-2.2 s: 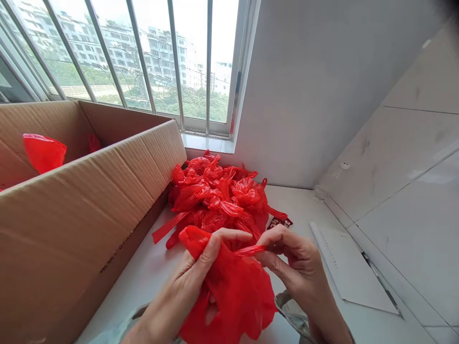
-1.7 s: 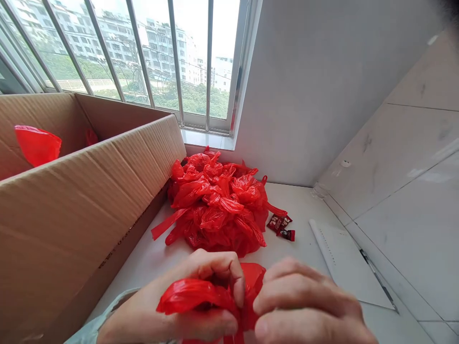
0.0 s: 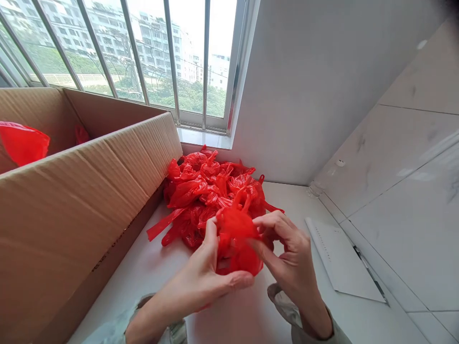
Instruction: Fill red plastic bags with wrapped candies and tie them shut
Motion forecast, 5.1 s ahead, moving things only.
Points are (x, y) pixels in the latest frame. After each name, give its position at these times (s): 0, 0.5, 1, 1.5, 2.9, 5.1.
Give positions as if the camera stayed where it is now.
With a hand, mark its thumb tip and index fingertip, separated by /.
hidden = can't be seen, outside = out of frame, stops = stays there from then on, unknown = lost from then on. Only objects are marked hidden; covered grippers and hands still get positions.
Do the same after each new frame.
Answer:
red plastic bag: (238, 244) (234, 270) (238, 275) (241, 279) (238, 262) hidden
right hand: (250, 237)/(249, 232) (260, 239)/(252, 231) (254, 286)/(244, 246) (231, 275)/(221, 234) (274, 238)/(270, 243) (120, 99)/(117, 106)

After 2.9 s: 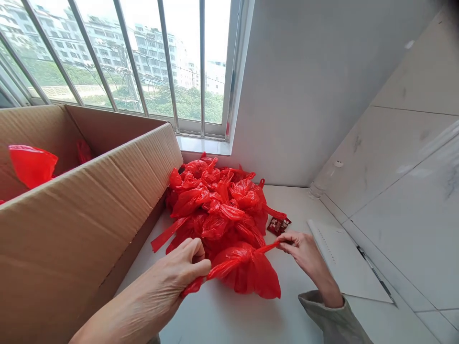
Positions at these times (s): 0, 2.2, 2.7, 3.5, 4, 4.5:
red plastic bag: hidden hidden (212, 222) (235, 227) (228, 302) (238, 300)
right hand: (278, 243)/(275, 248) (127, 123)/(124, 129) (247, 220)/(245, 218) (254, 206)/(255, 208) (251, 267)/(250, 282) (248, 286)/(243, 279)

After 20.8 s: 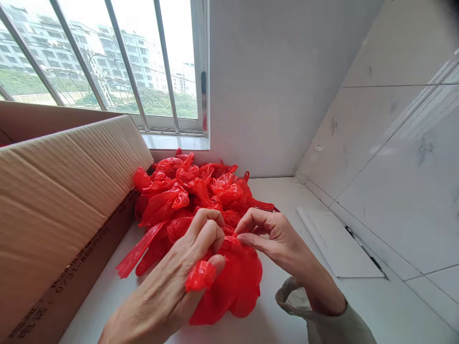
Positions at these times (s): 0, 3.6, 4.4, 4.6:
red plastic bag: hidden (181, 249) (200, 284) (205, 287)
left hand: (221, 252)/(218, 267) (135, 291)/(146, 261) (187, 284)/(192, 284) (175, 281)/(155, 294)
right hand: (237, 238)/(240, 241) (192, 260)/(183, 266) (222, 282)/(222, 286) (255, 265)/(254, 274)

